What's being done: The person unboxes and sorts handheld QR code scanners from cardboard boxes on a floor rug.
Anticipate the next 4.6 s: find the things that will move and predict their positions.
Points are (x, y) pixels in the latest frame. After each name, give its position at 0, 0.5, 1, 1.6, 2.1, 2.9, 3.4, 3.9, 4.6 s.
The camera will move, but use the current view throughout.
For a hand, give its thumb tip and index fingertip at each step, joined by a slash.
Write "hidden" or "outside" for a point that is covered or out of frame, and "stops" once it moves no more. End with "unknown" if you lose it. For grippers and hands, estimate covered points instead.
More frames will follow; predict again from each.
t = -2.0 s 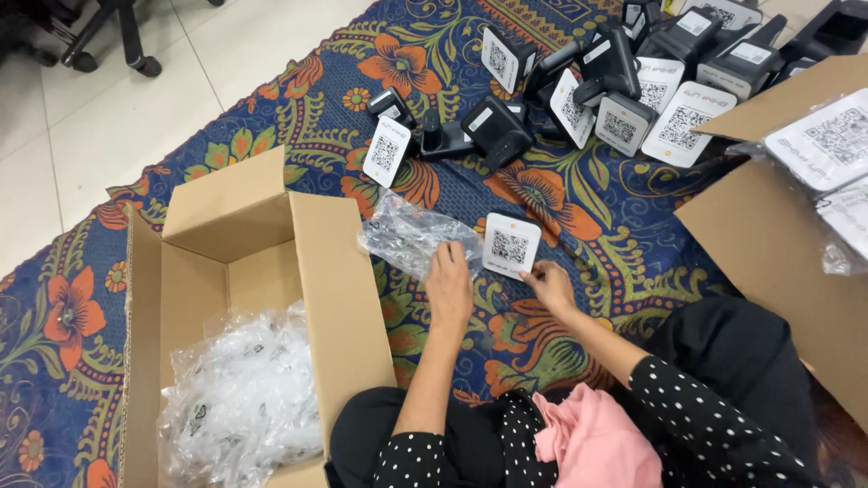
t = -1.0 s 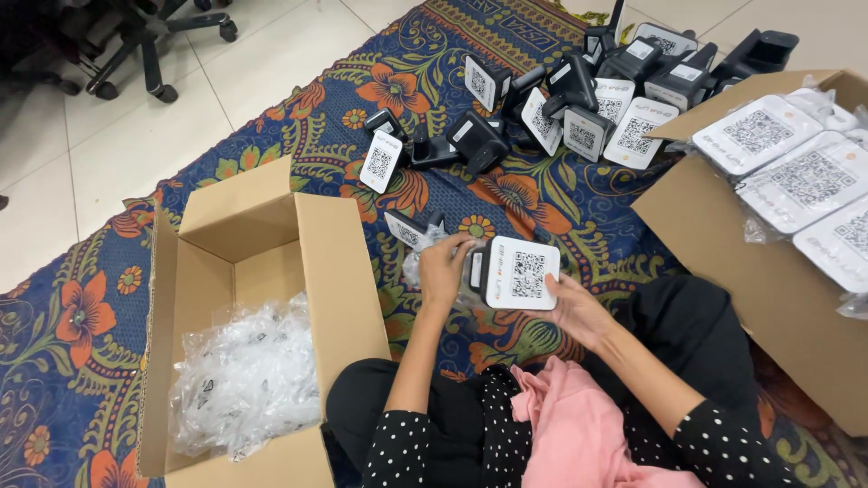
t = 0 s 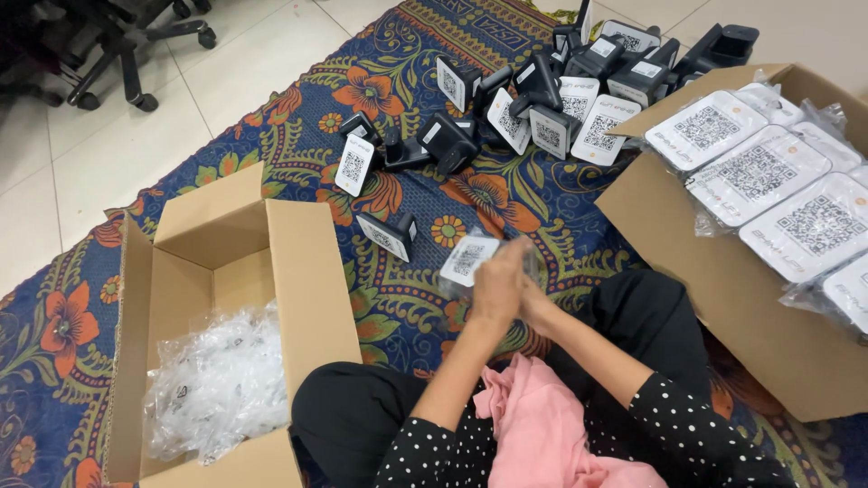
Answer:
black QR scanner with white face: (475, 262) (494, 261) (500, 272) (483, 248) (571, 168) (795, 32) (825, 34) (817, 38) hidden
clear plastic bag: (486, 264) (496, 270) (502, 269) (483, 248) (573, 176) (793, 35) (825, 34) (817, 38) hidden
black QR scanner with white face: (388, 236) (388, 236) (388, 236) (388, 236) (388, 236) (388, 236) (388, 236) (388, 236) (350, 261)
left hand: (518, 259)/(525, 242) (478, 233)/(477, 230) (533, 277)/(541, 263) (512, 254)/(525, 230) (539, 181)/(547, 183) (762, 71)/(752, 45) (758, 77)/(764, 49) (725, 90)/(721, 67) (296, 267)/(287, 257)
right hand: (503, 277)/(491, 275) (504, 281)/(510, 218) (531, 266)/(522, 262) (490, 270)/(497, 258) (597, 154)/(599, 150) outside (747, 41)/(744, 54) (718, 44)/(720, 19) (368, 287)/(358, 270)

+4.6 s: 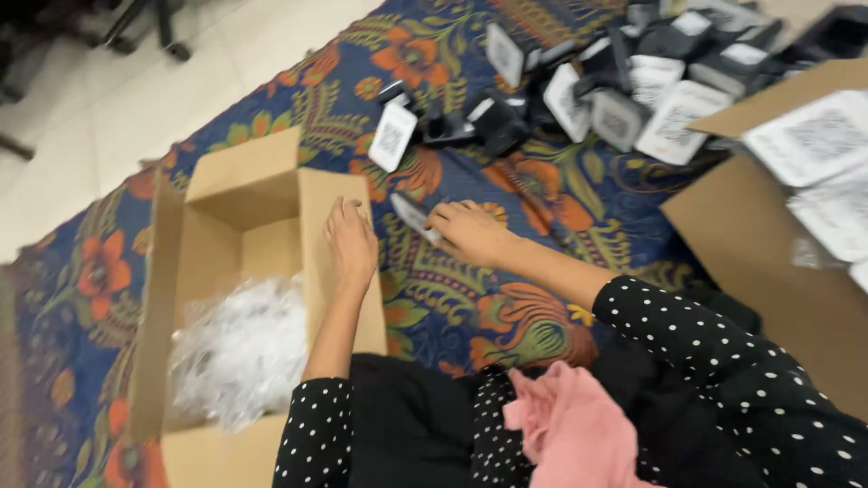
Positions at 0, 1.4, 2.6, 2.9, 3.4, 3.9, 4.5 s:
clear plastic bag: hidden (466, 224) (503, 231) (510, 234) (484, 206) (499, 226) (517, 224)
left hand: (365, 216)/(357, 204) (431, 197)/(428, 196) (411, 218)/(441, 225) (438, 219)/(453, 227) (437, 221)/(427, 195) (499, 249)/(486, 225) (501, 252)/(506, 238)
right hand: (437, 246)/(429, 229) (478, 215)/(489, 189) (579, 211)/(567, 223) (578, 220)/(566, 222) (582, 213)/(572, 206) (507, 270)/(503, 248) (516, 252)/(512, 252)

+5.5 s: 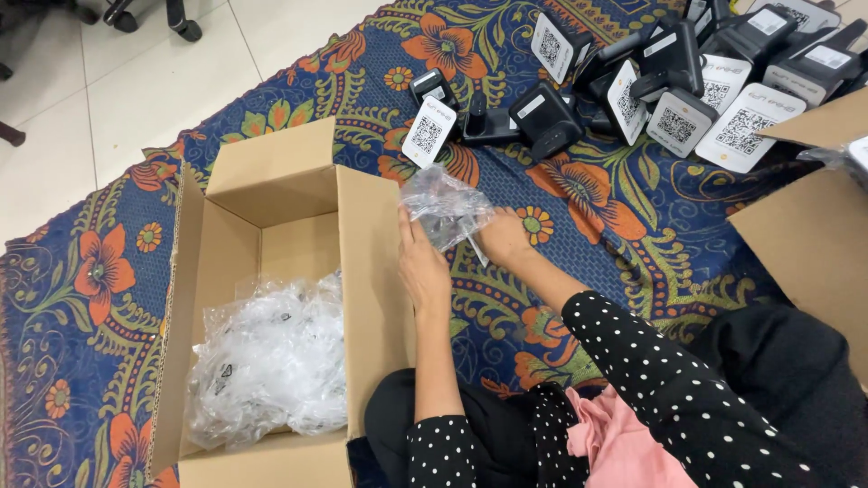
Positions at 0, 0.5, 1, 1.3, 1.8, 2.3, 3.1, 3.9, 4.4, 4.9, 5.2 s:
black QR scanner with white face: (540, 289) (558, 308) (601, 286) (567, 291) (576, 244) (568, 280) (559, 281) (541, 278) (799, 220) outside outside
clear plastic bag: (445, 207) (473, 219) (523, 238) (532, 245) (553, 230) (567, 279) (554, 282) (540, 272) (789, 218) outside outside
left hand: (424, 242)/(410, 213) (469, 255)/(475, 238) (511, 270)/(533, 230) (505, 276)/(537, 235) (548, 301)/(578, 263) (526, 284)/(558, 251) (532, 269)/(547, 275) (511, 269)/(507, 268) (711, 215)/(698, 187) outside outside
right hand: (477, 231)/(479, 223) (572, 284)/(579, 278) (613, 307)/(591, 277) (581, 302)/(573, 277) (581, 265)/(574, 254) (554, 271)/(550, 273) (568, 280)/(564, 269) (544, 292)/(535, 280) (762, 238)/(762, 205) outside outside

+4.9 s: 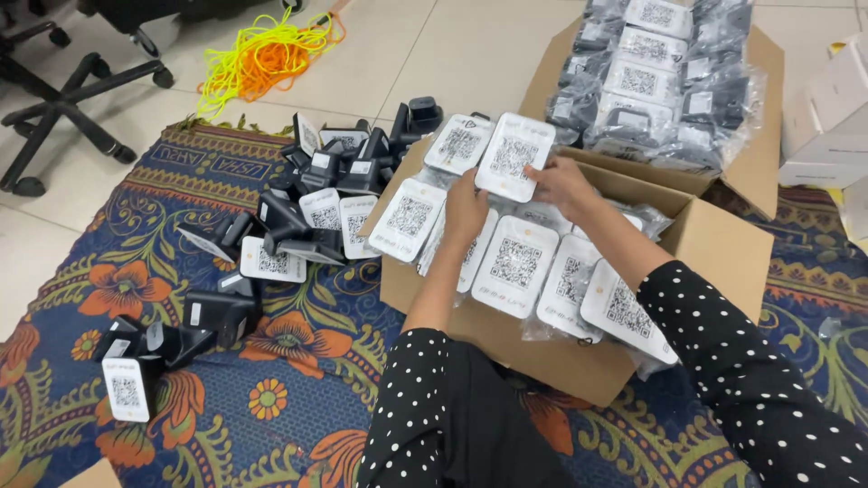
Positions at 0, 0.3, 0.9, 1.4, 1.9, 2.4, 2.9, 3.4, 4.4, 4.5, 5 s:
black QR scanner with white face: (515, 157) (509, 169) (522, 176) (510, 187) stops
clear plastic bag: (515, 157) (509, 169) (522, 176) (510, 187) stops
black QR scanner with white face: (315, 248) (315, 248) (315, 248) (315, 248) (320, 259) (290, 303) (255, 413) outside stops
black QR scanner with white face: (359, 174) (359, 174) (359, 174) (359, 174) (369, 170) (321, 219) (324, 275) (303, 273) (340, 460) stops
black QR scanner with white face: (361, 226) (361, 226) (361, 226) (361, 226) (361, 226) (361, 226) (248, 333) (220, 346) (157, 453) stops
black QR scanner with white face: (321, 211) (321, 211) (321, 211) (321, 211) (321, 211) (321, 211) (321, 211) (321, 211) (313, 336) (314, 353) (325, 390)
black QR scanner with white face: (274, 259) (274, 259) (274, 259) (274, 259) (274, 259) (274, 259) (274, 259) (274, 259) (256, 350) (261, 374) (263, 401)
black QR scanner with white face: (220, 314) (220, 314) (220, 314) (220, 314) (220, 314) (220, 314) (220, 314) (220, 314) (220, 314) (220, 314) (202, 344)
left hand: (487, 186)/(476, 163) (485, 202)/(480, 184) (489, 208)/(487, 196) (303, 288)/(305, 248) (306, 282)/(316, 239) (296, 352)/(312, 313) (253, 452)/(255, 404) (266, 352)/(237, 330) (253, 361)/(231, 359) (257, 391)/(232, 384) (241, 360)/(212, 351)
right hand: (527, 167)/(529, 167) (513, 178)/(516, 178) (515, 202)/(528, 180) (355, 239)/(338, 193) (370, 202)/(352, 185) (334, 235)/(307, 232) (267, 382)/(270, 373) (303, 316)/(299, 280) (319, 334)/(333, 332) (318, 353)/(331, 344) (311, 306)/(323, 281)

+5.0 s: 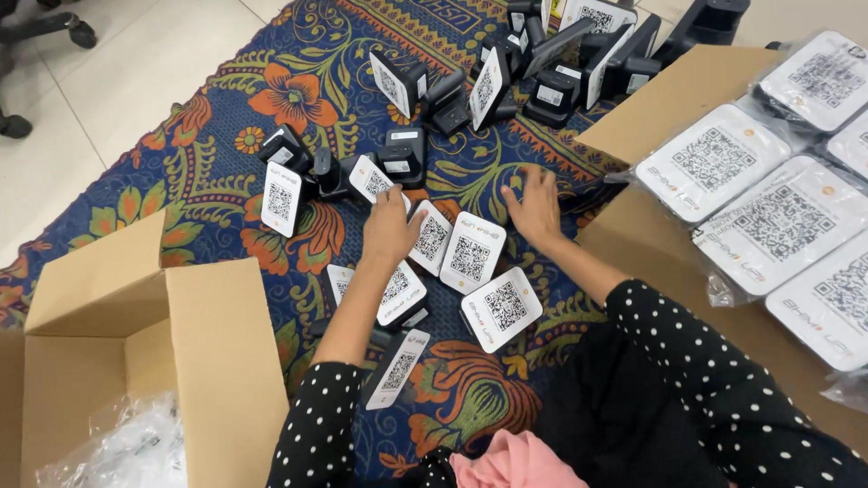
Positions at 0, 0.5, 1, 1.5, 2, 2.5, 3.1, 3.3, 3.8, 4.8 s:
clear plastic bag: hidden hidden hidden hidden hidden hidden hidden (137, 422) (316, 371) (377, 425)
black QR scanner with white face: (488, 89) (486, 91) (473, 144) (463, 231) (433, 310) (442, 316) stops
black QR scanner with white face: (446, 103) (446, 96) (428, 143) (407, 240) (412, 252) stops
black QR scanner with white face: (376, 182) (363, 227) stops
left hand: (426, 215)/(398, 194) (449, 121)/(425, 81) (404, 161)/(395, 146) (396, 264)/(382, 251) (367, 417)/(363, 387) (271, 434)/(252, 414) outside/(178, 479) (126, 465)/(126, 458) (290, 384)/(312, 383) (300, 402)/(298, 364)
right hand: (503, 189)/(525, 167) (492, 92)/(510, 79) (483, 150)/(497, 126) (473, 248)/(487, 232) (456, 355)/(430, 341) (332, 424)/(293, 418) outside outside (348, 352)/(349, 323) (376, 446)/(343, 396)

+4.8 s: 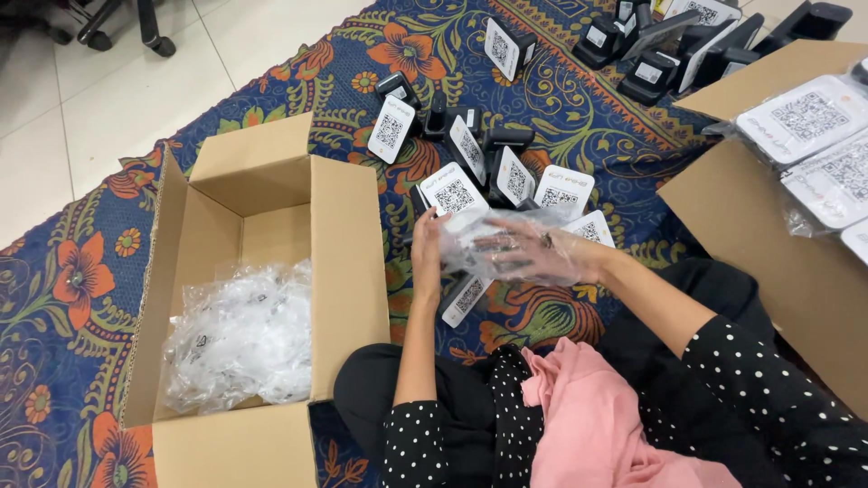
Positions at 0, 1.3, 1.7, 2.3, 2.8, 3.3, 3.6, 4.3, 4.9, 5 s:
clear plastic bag: (509, 247) (464, 252) (476, 258) (514, 238) (561, 189) (581, 179) (605, 216) (644, 222) (577, 247) (583, 245)
black QR scanner with white face: (589, 233) (576, 241) (573, 252) (607, 219) (613, 217) (586, 203) (581, 211) (634, 223) (571, 249) (576, 246)
left hand: (443, 224)/(435, 205) (529, 255)/(508, 233) (505, 248)/(503, 233) (543, 223)/(555, 195) (589, 213)/(613, 170) (628, 264)/(651, 227) (666, 280)/(700, 239) (625, 221)/(639, 194) (571, 248)/(576, 227) (579, 249)/(581, 222)
right hand: (537, 227)/(483, 221) (577, 239)/(572, 218) (589, 254)/(585, 246) (646, 229)/(624, 218) (630, 230)/(611, 223) (635, 226)/(615, 220) (626, 238)/(607, 231) (636, 202)/(629, 196) (596, 224)/(591, 217) (605, 216)/(591, 211)

